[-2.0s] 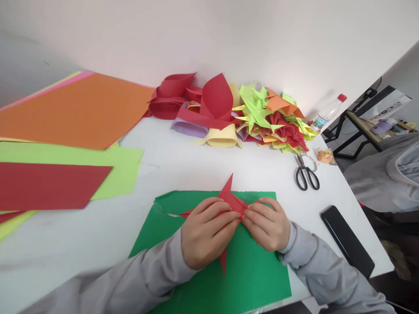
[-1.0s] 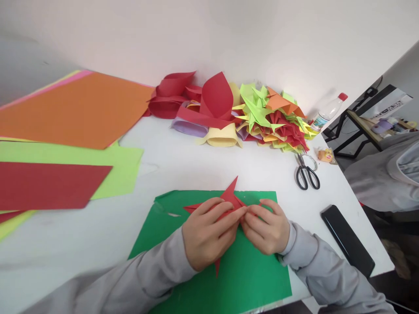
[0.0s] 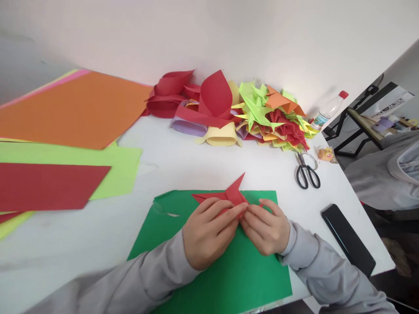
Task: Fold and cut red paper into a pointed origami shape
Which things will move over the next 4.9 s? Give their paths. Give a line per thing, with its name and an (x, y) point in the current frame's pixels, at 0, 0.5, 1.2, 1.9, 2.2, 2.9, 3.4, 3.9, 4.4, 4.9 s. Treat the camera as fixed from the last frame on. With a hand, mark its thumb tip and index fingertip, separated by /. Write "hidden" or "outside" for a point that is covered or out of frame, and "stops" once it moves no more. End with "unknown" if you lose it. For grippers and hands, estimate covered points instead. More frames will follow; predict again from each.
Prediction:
left hand: (234, 219)/(242, 221) (233, 217)/(238, 222) (230, 212)/(232, 220) (227, 216)/(238, 219) (230, 217)/(241, 216) (233, 220)/(242, 221) (229, 215)/(239, 215) (235, 218)/(238, 218) (234, 223)/(238, 222) (234, 222)/(238, 222)
right hand: (249, 226)/(241, 224) (250, 222)/(244, 222) (253, 213)/(250, 215) (249, 216)/(247, 219) (248, 222)/(244, 223) (246, 223)/(241, 225) (247, 220)/(247, 208) (250, 208)/(248, 204) (265, 193)/(258, 188) (254, 209)/(258, 185)

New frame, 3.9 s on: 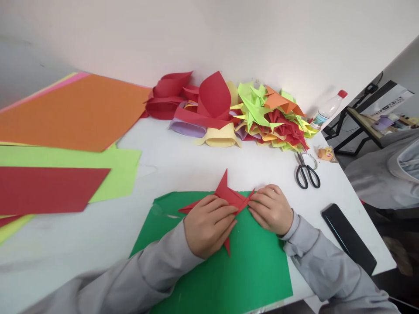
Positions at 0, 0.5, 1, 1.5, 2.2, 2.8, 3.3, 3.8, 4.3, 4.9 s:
red pointed origami paper: (227, 201) (228, 201) (227, 200) (223, 184) (227, 191) (246, 189) (222, 209) (225, 213) (232, 212) (241, 227)
left hand: (235, 218)/(238, 218) (234, 223)/(238, 223) (234, 223)/(238, 223) (208, 190)/(215, 187) (212, 194)/(223, 197) (229, 210)/(235, 198) unknown
right hand: (249, 208)/(247, 205) (264, 193)/(258, 189) (254, 209)/(257, 185) (252, 214)/(255, 184) (239, 203)/(235, 194) (259, 195)/(251, 196) (249, 223)/(235, 212) (248, 222)/(234, 213) (254, 214)/(250, 205) (244, 220)/(241, 219)

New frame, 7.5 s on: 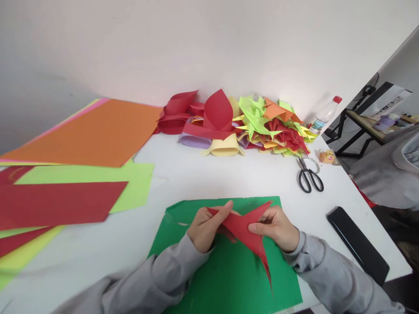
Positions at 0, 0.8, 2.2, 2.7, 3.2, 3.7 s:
left hand: (237, 202)/(241, 219) (233, 201)/(228, 206) (245, 220)/(243, 225) (248, 224)/(243, 221) (245, 225)/(239, 222) (243, 224)/(238, 221)
right hand: (248, 228)/(241, 230) (251, 223)/(247, 219) (257, 209)/(256, 223) (257, 207)/(258, 222) (274, 192)/(262, 209) (265, 202)/(262, 203)

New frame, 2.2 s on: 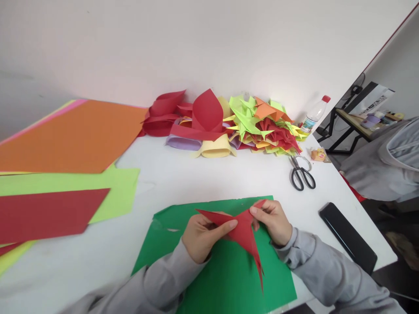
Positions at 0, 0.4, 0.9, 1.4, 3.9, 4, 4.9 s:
red pointed origami paper: (240, 229) (242, 233) (239, 233) (238, 231) (238, 221) (236, 222) (215, 205)
left hand: (238, 222)/(236, 227) (241, 225)/(236, 223) (238, 227)/(233, 224) (236, 225)/(231, 223) (245, 226)/(242, 225) (249, 231)/(246, 232) (229, 214)/(227, 209)
right hand: (249, 209)/(249, 224) (249, 207)/(251, 223) (266, 191)/(255, 209) (258, 202)/(255, 203) unknown

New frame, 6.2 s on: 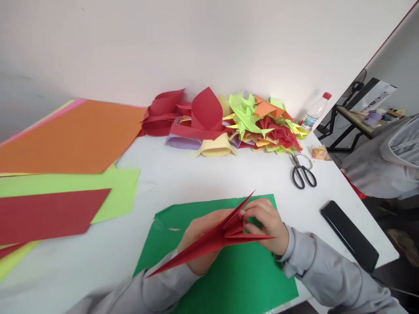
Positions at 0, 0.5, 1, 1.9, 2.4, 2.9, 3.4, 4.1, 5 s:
red pointed origami paper: (221, 235) (219, 250) (213, 212) (213, 209) (220, 210) (232, 217) (239, 216) (241, 213) (241, 231)
right hand: (243, 222)/(243, 222) (244, 224)/(242, 222) (237, 225)/(240, 224) (237, 227)/(243, 234) (238, 223)/(247, 234) (238, 229)/(253, 239) (243, 222)/(249, 242) (245, 218)/(250, 243) (250, 212)/(253, 232)

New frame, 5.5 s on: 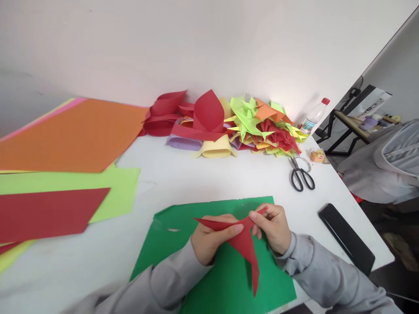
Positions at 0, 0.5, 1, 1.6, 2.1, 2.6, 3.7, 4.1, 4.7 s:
red pointed origami paper: (240, 235) (242, 234) (238, 229) (239, 226) (239, 229) (231, 224) (242, 193) (237, 191) (241, 205)
left hand: (246, 226)/(244, 234) (246, 225)/(241, 236) (234, 212)/(238, 226) (222, 201)/(226, 208) (227, 211)/(232, 208) (233, 214)/(229, 220) (201, 180)/(207, 190) (234, 185)/(230, 188) (212, 201)/(219, 215)
right hand: (250, 211)/(253, 223) (250, 210)/(255, 223) (251, 209)/(255, 223) (254, 205)/(258, 219) (252, 206)/(257, 220) (250, 214)/(245, 220) (249, 200)/(254, 211) (243, 197)/(249, 207) (250, 208)/(262, 217)

